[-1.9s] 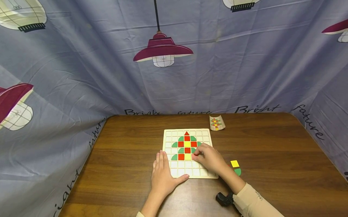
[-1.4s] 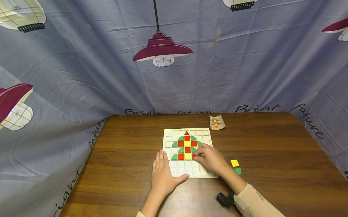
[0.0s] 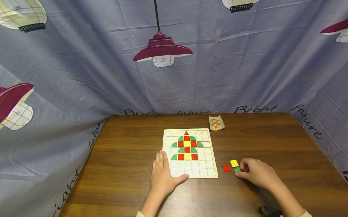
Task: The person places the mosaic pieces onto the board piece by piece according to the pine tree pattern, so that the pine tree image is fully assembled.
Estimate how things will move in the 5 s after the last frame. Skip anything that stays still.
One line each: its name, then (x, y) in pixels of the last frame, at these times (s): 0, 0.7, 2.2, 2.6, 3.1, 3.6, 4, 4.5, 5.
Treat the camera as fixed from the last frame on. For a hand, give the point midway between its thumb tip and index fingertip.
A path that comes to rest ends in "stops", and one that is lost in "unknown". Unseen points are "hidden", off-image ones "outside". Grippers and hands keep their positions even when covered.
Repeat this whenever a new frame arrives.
green quarter-circle tile: (237, 170) (236, 166) (201, 156) stops
red square tile: (227, 168) (227, 168) (227, 168) (227, 168) (227, 168) (227, 168) (227, 168) (223, 163) (198, 159)
right hand: (243, 174) (240, 168) (204, 158) (203, 158) (204, 160) (223, 156) (230, 167) (227, 163) (201, 160)

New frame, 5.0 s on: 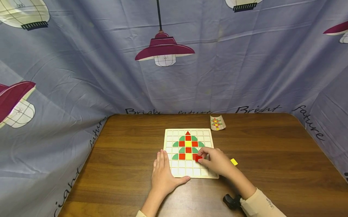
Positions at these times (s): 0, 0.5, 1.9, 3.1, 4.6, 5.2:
red square tile: (199, 159) (190, 161) (189, 164) stops
yellow square tile: (234, 162) (234, 162) (234, 162) (233, 162) (190, 167) (189, 172)
right hand: (202, 160) (193, 163) (193, 167) (234, 161) (193, 169) (192, 173)

